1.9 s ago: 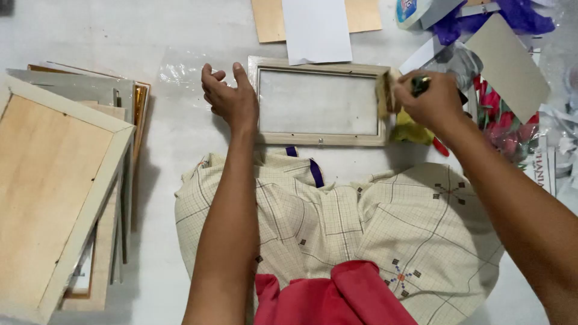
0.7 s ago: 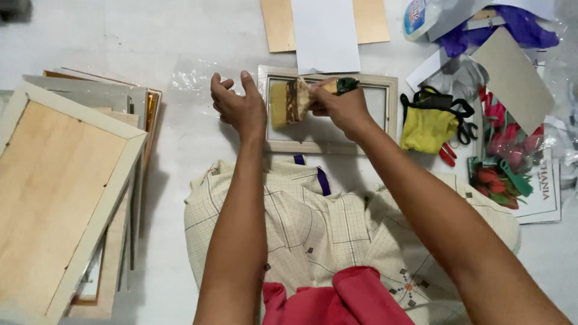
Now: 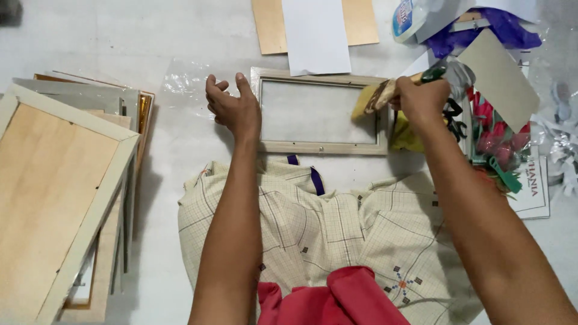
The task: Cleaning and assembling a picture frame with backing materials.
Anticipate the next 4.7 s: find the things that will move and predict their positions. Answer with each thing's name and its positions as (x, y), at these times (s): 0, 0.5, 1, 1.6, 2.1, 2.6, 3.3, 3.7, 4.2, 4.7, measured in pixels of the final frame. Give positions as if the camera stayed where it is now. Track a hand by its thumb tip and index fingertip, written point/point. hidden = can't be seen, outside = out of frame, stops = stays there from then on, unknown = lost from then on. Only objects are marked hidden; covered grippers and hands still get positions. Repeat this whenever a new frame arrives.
wide paintbrush with green-tipped handle: (390, 91) (391, 91) (423, 117) (397, 121) (452, 160) (431, 145) (419, 141) (424, 143) (421, 146) (418, 147)
right hand: (398, 83)/(407, 91) (403, 88)/(417, 92) (438, 111)/(438, 105) (392, 133)/(394, 129) (426, 129)/(439, 106) (391, 128)/(390, 116) (379, 130)/(378, 117) (383, 123)/(383, 114) (387, 123)/(390, 115) (375, 136)/(376, 122)

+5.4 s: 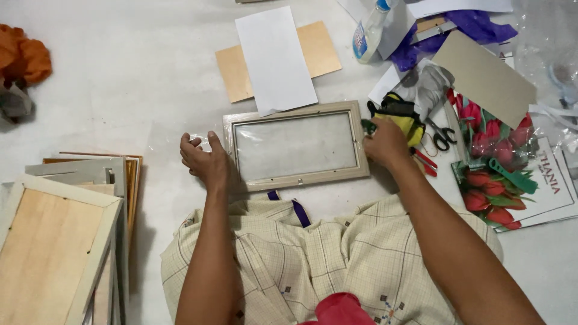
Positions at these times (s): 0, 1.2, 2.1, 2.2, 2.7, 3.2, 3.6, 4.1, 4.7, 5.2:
wide paintbrush with green-tipped handle: (374, 130) (366, 142) (343, 129) (342, 129) (334, 128) (331, 128) (326, 126) (224, 163) (340, 131) (398, 139)
right hand: (368, 140)/(369, 128) (379, 108)/(382, 127) (338, 113)/(332, 103) (330, 114)/(328, 106) (329, 115)/(323, 108) (328, 114)/(323, 103) (325, 94)/(322, 94) (267, 138)/(271, 140) (359, 122)/(358, 119) (403, 108)/(392, 104)

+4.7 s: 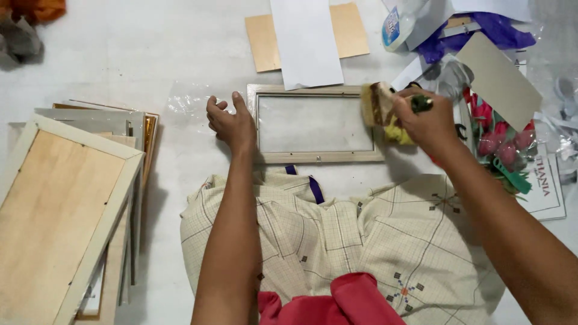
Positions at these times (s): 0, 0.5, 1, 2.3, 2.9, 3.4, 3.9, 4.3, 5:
wide paintbrush with green-tipped handle: (388, 104) (437, 120) (416, 112) (405, 105) (418, 153) (425, 149) (416, 152) stops
white paper sheet: (306, 39) (306, 39) (306, 39) (306, 39) (306, 39) (306, 39) (303, 44) (334, 60) (326, 122)
left hand: (237, 95)/(215, 98) (240, 97)/(216, 97) (319, 143)/(315, 126) (340, 126)/(329, 103) (278, 149)/(259, 135) (301, 106)/(297, 84) (286, 101)/(286, 94) (327, 107)/(330, 101) (319, 172)/(304, 141)
right hand: (392, 104)/(390, 102) (438, 95)/(428, 89) (408, 116)/(407, 114) (399, 106)/(397, 108) (387, 133)/(396, 111) (384, 117)/(400, 93) (371, 118)/(380, 101) (361, 100)/(353, 110) (360, 132)/(359, 132)

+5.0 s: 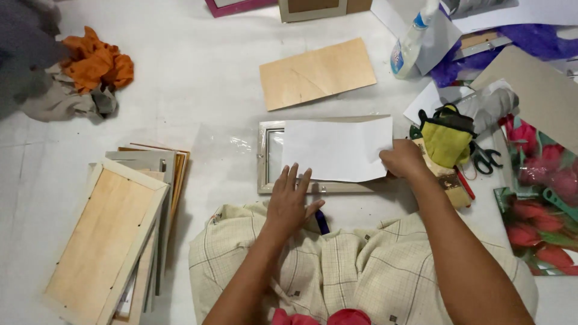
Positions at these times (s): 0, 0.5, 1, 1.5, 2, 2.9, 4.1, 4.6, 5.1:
white paper sheet: (337, 149) (329, 155) (329, 156) (331, 158) (328, 158) (327, 158) stops
plywood backing board: (317, 74) (317, 74) (317, 74) (317, 74) (317, 74) (317, 74) (325, 77) (327, 95) (351, 124)
left hand: (325, 199)/(309, 169) (318, 193)/(305, 177) (317, 189)/(297, 167) (316, 186)/(301, 147) (298, 184)/(296, 144) (298, 183)/(296, 145) (300, 106)/(270, 108) (261, 120)/(265, 123) (251, 177)/(237, 183)
right hand: (382, 155)/(386, 155) (370, 164)/(375, 136) (363, 177)/(369, 144) (368, 180)/(366, 147) (375, 178)/(368, 144) (390, 162)/(396, 162) (348, 179)/(351, 165) (407, 111)/(422, 122) (404, 131)/(407, 123)

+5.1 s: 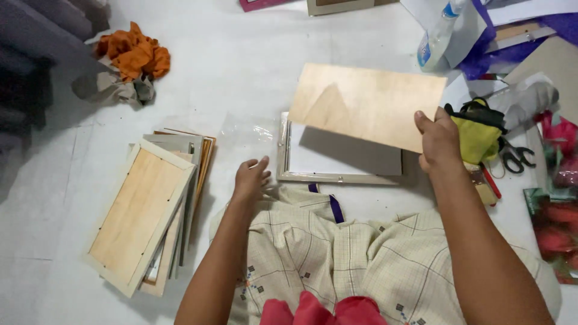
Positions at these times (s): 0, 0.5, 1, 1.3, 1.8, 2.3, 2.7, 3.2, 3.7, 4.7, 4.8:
plywood backing board: (367, 107) (393, 71) (399, 65) (410, 60) (425, 57) (386, 72) (324, 124) (273, 88) (287, 93) (292, 95) (292, 95)
clear plastic sheet: (247, 144) (251, 146) (272, 132) (363, 132) (373, 131) (363, 138) (363, 138) (363, 138) (311, 130) (318, 133) (319, 134)
left hand: (266, 158)/(255, 165) (248, 147)/(227, 159) (273, 127)/(270, 126) (367, 158)/(367, 149) (368, 179)/(358, 141) (378, 165)/(372, 140) (265, 141)/(264, 138) (238, 139)/(244, 136) (245, 136)/(246, 135) stops
right hand: (421, 112)/(425, 104) (450, 97)/(455, 91) (455, 90)/(459, 86) (467, 85)/(472, 80) (479, 83)/(483, 79) (455, 91)/(459, 90) (393, 110)/(388, 112) (380, 151)/(405, 134) (384, 154)/(399, 138) (386, 148)/(391, 130) (392, 144)/(404, 134)

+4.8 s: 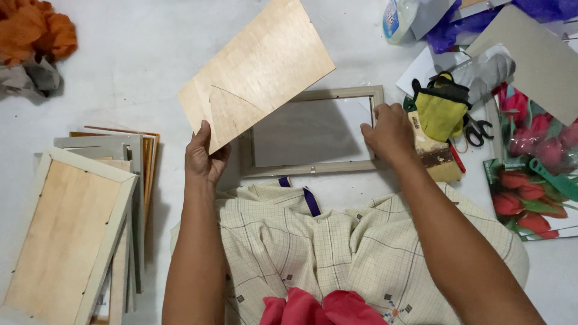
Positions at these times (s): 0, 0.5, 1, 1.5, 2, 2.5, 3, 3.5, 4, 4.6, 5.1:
plywood backing board: (256, 75) (258, 75) (258, 74) (280, 98) (303, 131) (301, 127) (302, 118) (297, 130) (286, 131) (294, 132) (305, 132)
clear plastic sheet: (314, 132) (313, 133) (313, 132) (367, 127) (367, 127) (367, 127) (367, 127) (367, 127) (367, 127) (367, 127) hidden
left hand: (204, 126)/(204, 121) (204, 126)/(205, 122) (205, 126)/(205, 121) (228, 124)/(225, 118) (256, 139)/(251, 136) (257, 139)/(251, 138) (248, 135)/(244, 130) (248, 138)/(244, 137) (237, 140)/(231, 142) (249, 142)/(227, 133) (260, 145)/(238, 133)
right hand: (365, 128)/(376, 116) (361, 132)/(374, 113) (359, 127)/(372, 110) (390, 112)/(400, 96) (388, 130)/(385, 123) (388, 134)/(386, 125) (372, 133)/(389, 125) (375, 137)/(391, 125) stops

